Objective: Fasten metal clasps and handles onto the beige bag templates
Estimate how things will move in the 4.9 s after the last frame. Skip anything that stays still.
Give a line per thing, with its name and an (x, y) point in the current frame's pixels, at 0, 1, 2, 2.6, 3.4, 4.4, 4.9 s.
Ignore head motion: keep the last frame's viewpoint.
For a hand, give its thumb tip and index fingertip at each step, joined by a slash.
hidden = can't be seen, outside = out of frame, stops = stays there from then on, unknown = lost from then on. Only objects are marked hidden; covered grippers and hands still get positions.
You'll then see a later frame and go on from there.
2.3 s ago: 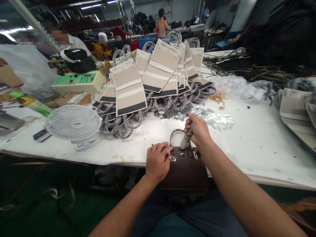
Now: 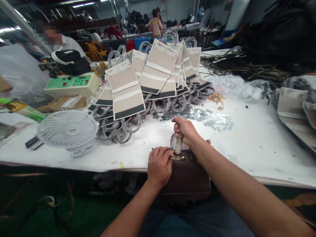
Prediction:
brown and beige bag panel with handles: (185, 178) hidden (238, 206) (247, 199) (256, 201) (252, 206) (253, 207)
tape-wrapped hand tool: (179, 142) hidden (200, 148) (250, 159) (215, 181) (206, 188) (216, 192)

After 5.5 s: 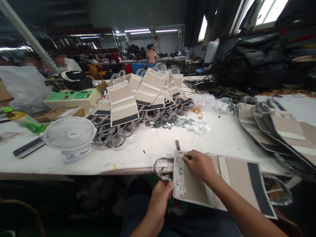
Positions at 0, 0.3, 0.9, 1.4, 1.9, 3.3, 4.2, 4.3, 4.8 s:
brown and beige bag panel with handles: (220, 180) (221, 180) (215, 179) (210, 180) (211, 183) (214, 186) (214, 185) stops
tape-wrapped hand tool: (190, 157) (188, 158) (184, 163) (197, 145) hidden hidden (183, 153) stops
small silver backing plate: hidden hidden hidden hidden (196, 134) (179, 156) (179, 161) stops
left hand: (171, 181)/(171, 179) (176, 175)/(175, 158) (178, 169)/(179, 155) (178, 168)/(178, 155) (175, 166)/(177, 156) (179, 161)/(180, 158) (175, 155)/(176, 149) (174, 154)/(175, 148) (180, 155)/(175, 158)
right hand: (185, 157)/(184, 158) (185, 156)/(186, 160) (183, 161)/(182, 162) (192, 144)/(191, 143) (199, 134)/(198, 135) (182, 156)/(182, 158) (181, 142)/(181, 151) stops

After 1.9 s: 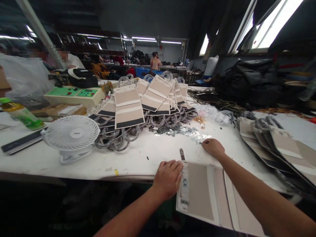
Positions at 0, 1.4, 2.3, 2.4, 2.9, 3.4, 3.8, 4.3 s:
tape-wrapped hand tool: hidden hidden (194, 163) (195, 164) (196, 164) (192, 156) (191, 159) (197, 161)
small silver backing plate: (201, 143) (186, 165) (185, 170) stops
left hand: (182, 175)/(185, 165) (186, 170)/(187, 167) (181, 164)/(182, 157) (181, 162)/(181, 155) (186, 164)/(182, 167) unknown
right hand: (204, 144)/(203, 145) (190, 165)/(189, 167) (192, 150)/(192, 161) (192, 150)/(192, 161) (194, 150)/(192, 161) (182, 148)/(186, 161) (185, 151)/(189, 164) (196, 150)/(195, 164)

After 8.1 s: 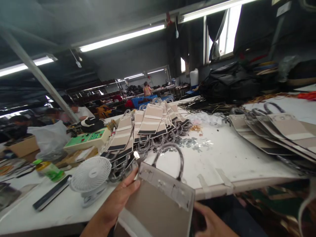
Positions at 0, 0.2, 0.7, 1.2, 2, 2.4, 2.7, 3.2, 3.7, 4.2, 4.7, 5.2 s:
tape-wrapped hand tool: (203, 212) (201, 221) outside hidden hidden hidden hidden hidden hidden (223, 165) (220, 178) (214, 188)
brown and beige bag panel with handles: (151, 212) (150, 228) (168, 216) (170, 214) (164, 210) (163, 209) (163, 211) (163, 212) (163, 212) (163, 206) (163, 208) (163, 210)
small silver backing plate: hidden hidden hidden hidden hidden hidden hidden hidden hidden (200, 150) (190, 170) (186, 178)
left hand: (140, 181)/(143, 168) (153, 195)/(157, 180) (184, 182)/(190, 173) (185, 181)/(187, 172) (189, 190)/(188, 178) (187, 189)/(188, 177) (187, 189)/(189, 178) (187, 191)/(188, 180) (188, 191)/(188, 179) (188, 191)/(188, 178) (188, 191)/(187, 178) (187, 188)/(187, 178)
right hand: outside/(183, 200) outside/(180, 203) (206, 231)/(201, 236) (197, 185)/(191, 180) (197, 185)/(192, 178) (196, 186)/(191, 178) (196, 186)/(190, 178) (194, 187)/(190, 182) (196, 181)/(192, 179) (202, 150)/(203, 151) (195, 167)/(195, 170) (192, 178)/(189, 180)

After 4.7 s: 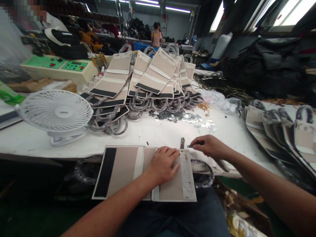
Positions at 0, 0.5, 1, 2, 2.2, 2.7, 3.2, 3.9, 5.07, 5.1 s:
tape-wrapped hand tool: (221, 164) (209, 171) (212, 162) (216, 167) (218, 201) (213, 205) (212, 203) (213, 200) (194, 149) (193, 150)
small silver backing plate: (189, 147) (182, 153) (184, 156) (184, 156) (184, 156) (184, 156) (184, 156) (184, 156) hidden hidden
dark metal clasp washer: hidden hidden hidden (189, 146) (190, 169) (186, 174) stops
left hand: (179, 165)/(182, 152) (178, 162)/(181, 153) (179, 157)/(182, 155) stops
right hand: (195, 145)/(192, 147) (186, 154)/(182, 155) (184, 141)/(182, 142) (192, 148)/(193, 149) (191, 170)/(188, 165) (187, 173)/(186, 172) (187, 172)/(186, 172) (192, 167)/(189, 165) (193, 138)/(192, 146) (192, 139)/(191, 148)

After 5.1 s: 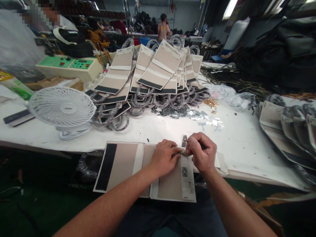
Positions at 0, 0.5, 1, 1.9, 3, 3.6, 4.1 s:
tape-wrapped hand tool: (192, 149) (193, 150) (186, 146) (189, 149) (191, 148) (193, 149) (199, 158)
brown and beige bag panel with handles: (147, 170) (148, 178) (148, 177) (148, 176) (150, 174) (150, 174) (151, 170)
left hand: (180, 155)/(183, 151) (181, 152)/(172, 154) unknown
right hand: (190, 138)/(190, 147) (193, 135)/(192, 148) (174, 140)/(181, 153) (185, 136)/(189, 148) (186, 133)/(189, 143) (192, 132)/(196, 142) (211, 138)/(211, 146)

